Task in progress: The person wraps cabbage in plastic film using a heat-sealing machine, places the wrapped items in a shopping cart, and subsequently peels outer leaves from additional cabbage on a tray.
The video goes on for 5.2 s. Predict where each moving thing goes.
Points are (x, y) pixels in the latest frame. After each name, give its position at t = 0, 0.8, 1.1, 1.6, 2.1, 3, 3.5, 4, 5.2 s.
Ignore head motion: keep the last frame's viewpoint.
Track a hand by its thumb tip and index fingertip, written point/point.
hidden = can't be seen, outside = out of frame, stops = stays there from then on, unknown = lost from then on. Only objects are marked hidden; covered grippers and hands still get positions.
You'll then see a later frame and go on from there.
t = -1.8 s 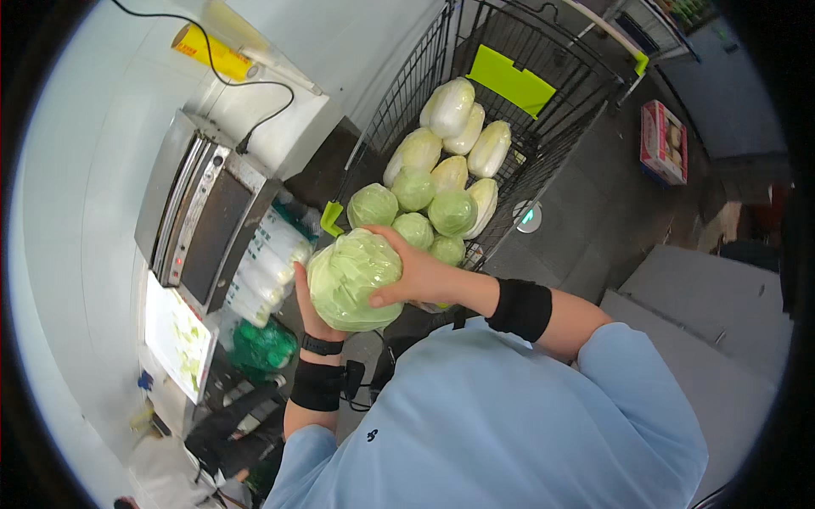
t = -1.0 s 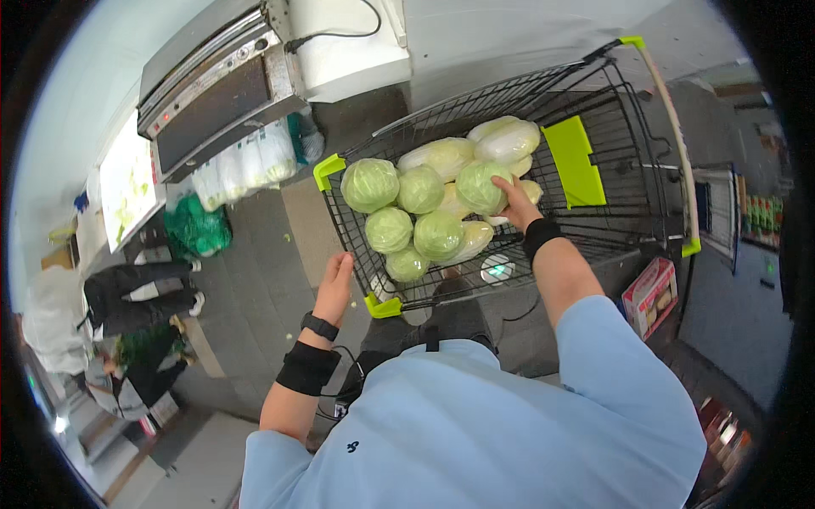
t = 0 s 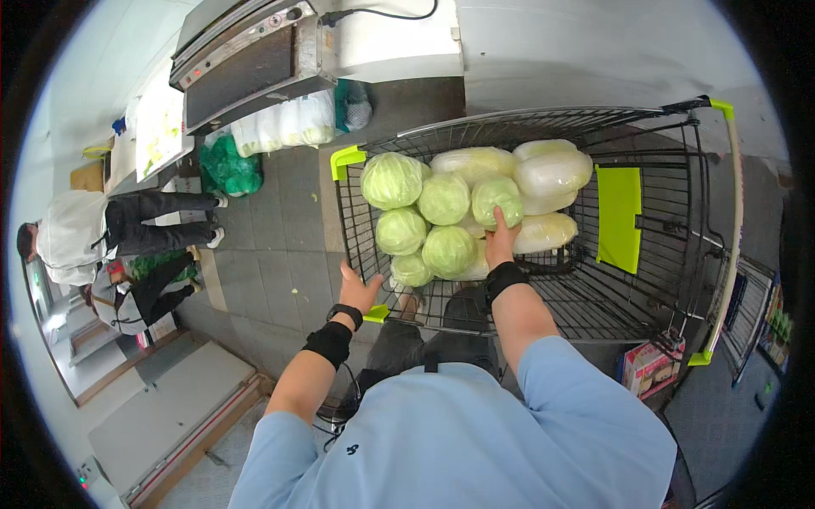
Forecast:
left hand: (379, 276)/(341, 259) (330, 264)/(326, 248) (147, 380)/(134, 383) (119, 278)/(115, 275) (158, 202)/(162, 201) (175, 187)/(183, 187) (210, 244)/(215, 246) (247, 246)/(251, 248) (249, 249)/(250, 250)
right hand: (499, 207)/(515, 213) (549, 199)/(566, 202) (502, 175)/(517, 164) (307, 220)/(317, 208) (219, 178)/(237, 166) (205, 175)/(215, 175) (214, 191)/(220, 185) (248, 192)/(251, 190) (245, 205)/(241, 196)

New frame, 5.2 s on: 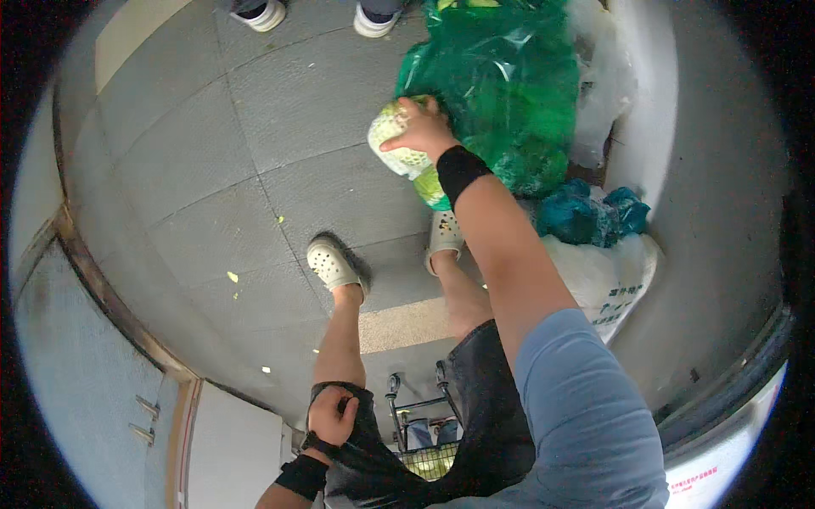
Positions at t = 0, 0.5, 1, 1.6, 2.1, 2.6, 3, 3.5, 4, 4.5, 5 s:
leafy green cabbage: (402, 136) (419, 135) (320, 272) hidden outside outside outside (654, 478) (655, 474) (658, 458) (655, 474)
white foam net sleeve: (396, 141) (413, 139) (303, 330) hidden outside outside (680, 462) hidden hidden hidden hidden
left hand: (350, 396)/(345, 394) (376, 167)/(365, 162) (224, 242)/(281, 208) unknown
right hand: (386, 151)/(405, 100) (430, 123)/(440, 121) (341, 316)/(373, 217) outside outside outside outside/(638, 492) (642, 465)/(639, 442) (654, 462)/(651, 442) (654, 451)/(659, 433) (637, 471)/(649, 453)

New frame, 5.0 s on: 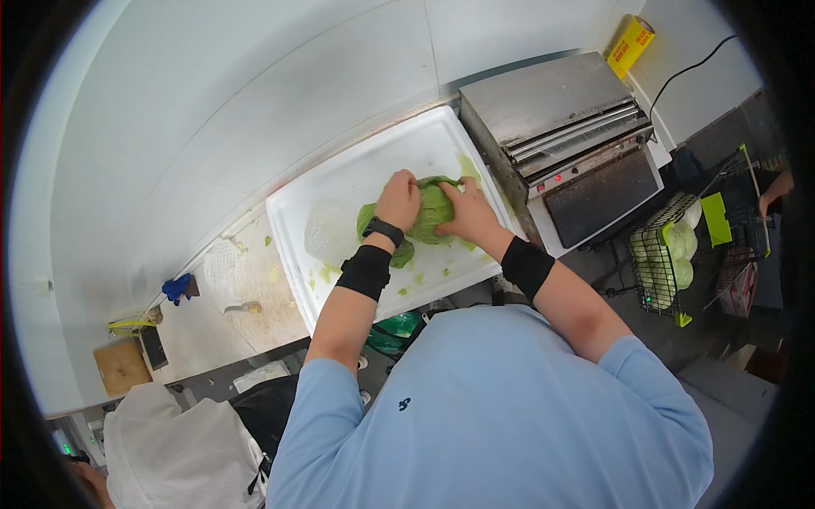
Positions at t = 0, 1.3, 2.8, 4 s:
leafy green cabbage: (429, 210) (446, 211) (435, 194) (450, 220)
left hand: (419, 187)/(410, 177) (405, 191)/(393, 174) (423, 230)/(415, 227) (422, 228)/(431, 201)
right hand: (440, 236)/(446, 183) (462, 245)/(465, 182) (425, 201)/(442, 158) (463, 244)/(464, 195)

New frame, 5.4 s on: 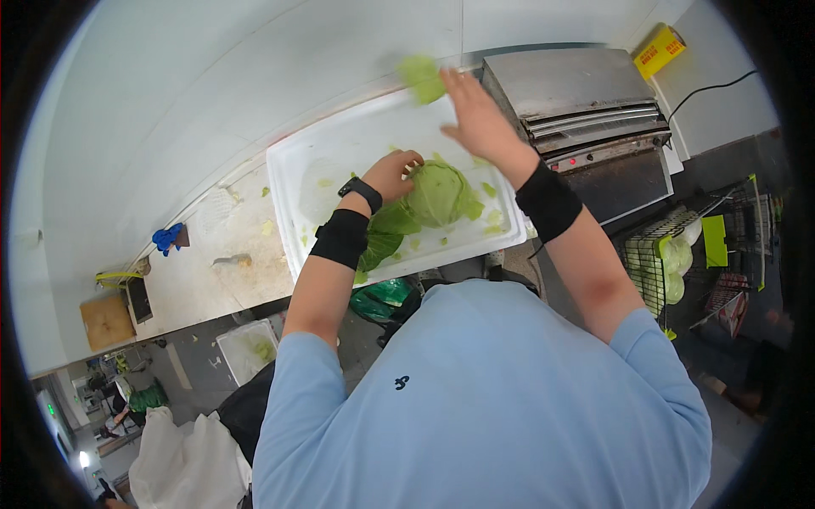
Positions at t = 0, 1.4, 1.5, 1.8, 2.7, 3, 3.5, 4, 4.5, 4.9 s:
leafy green cabbage: (436, 193) (450, 186) (451, 187) (458, 187) (468, 196) (459, 193) (457, 198) (451, 199) (450, 187) (444, 189)
rounded green cabbage leaf: (422, 78) (393, 114) stops
left hand: (411, 181)/(418, 164) (424, 182)/(433, 158) (425, 181)/(433, 157) (439, 177)/(441, 155) (428, 187)/(425, 163) (457, 209)/(441, 184) (449, 214)/(436, 194) (432, 202)/(421, 195) (444, 225)/(442, 220) (436, 203)/(428, 177)
right hand: (443, 109)/(445, 72) (464, 193)/(458, 156) (462, 191)/(458, 155) (468, 191)/(470, 153) (491, 213)/(486, 176) (476, 198)/(475, 166) (470, 204)/(472, 171) (438, 175)/(456, 162) (461, 159)/(456, 176) (462, 174)/(452, 184)

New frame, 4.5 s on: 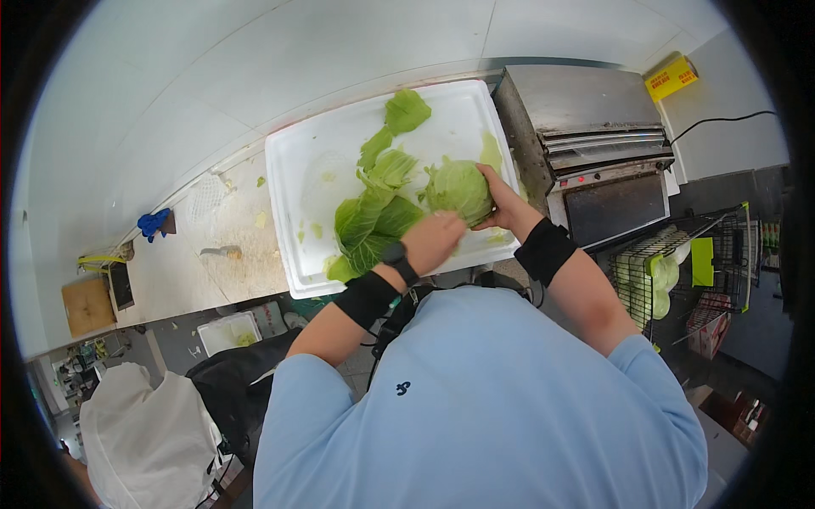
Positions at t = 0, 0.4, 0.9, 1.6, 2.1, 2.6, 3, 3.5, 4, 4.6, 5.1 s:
leafy green cabbage: (458, 192) (453, 194) (443, 191) (440, 188) (435, 188) (435, 191) (434, 189) (445, 197) (438, 202) (442, 195) (441, 190)
left hand: (450, 231)/(449, 226) (444, 207)/(439, 180) (437, 213)/(437, 187) (429, 197)/(427, 183) (382, 203)/(375, 199) (414, 205)/(419, 193) (410, 214)/(408, 204) (436, 205)/(425, 176) (414, 209)/(414, 187) (370, 188)/(368, 177) (429, 210)/(430, 188)
right hand: (473, 165)/(463, 181) (473, 180)/(459, 188) (449, 174)/(458, 149) (441, 171)/(451, 154) (443, 173)/(451, 157) (442, 177)/(451, 159) (443, 175)/(452, 157) (461, 196)/(466, 169) (450, 213)/(462, 180) (460, 196)/(471, 169) (448, 185)/(458, 157)

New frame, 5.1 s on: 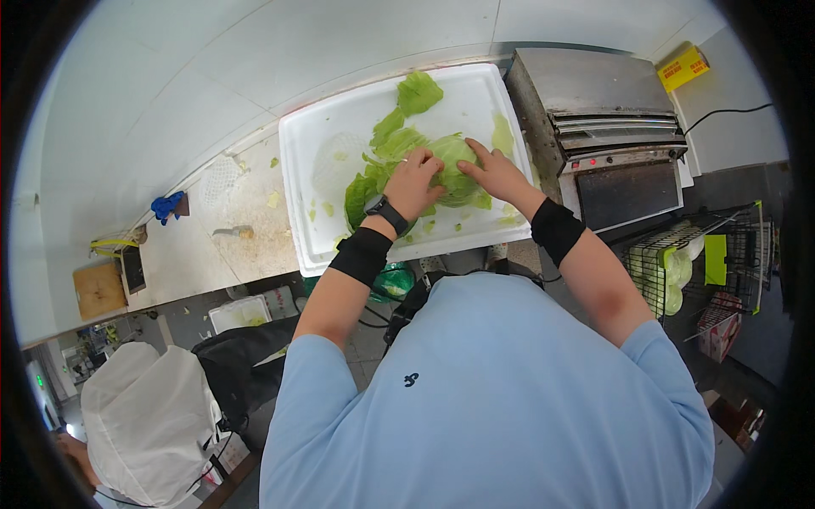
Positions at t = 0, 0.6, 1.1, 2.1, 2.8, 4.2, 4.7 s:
leafy green cabbage: (452, 171) (447, 171) (437, 170) (443, 154) (443, 156) (462, 159) (467, 157)
left hand: (439, 190)/(440, 167) (439, 186)/(434, 172) (428, 184)/(422, 172) (434, 222)/(429, 209) (436, 177)/(421, 143) (447, 195)/(435, 157) (431, 181)/(432, 170)
right hand: (459, 165)/(469, 139) (447, 162)/(465, 140) (419, 159)/(458, 142) (455, 126)/(475, 137) (440, 165)/(463, 129) (466, 181)/(480, 131) (466, 177)/(481, 130)

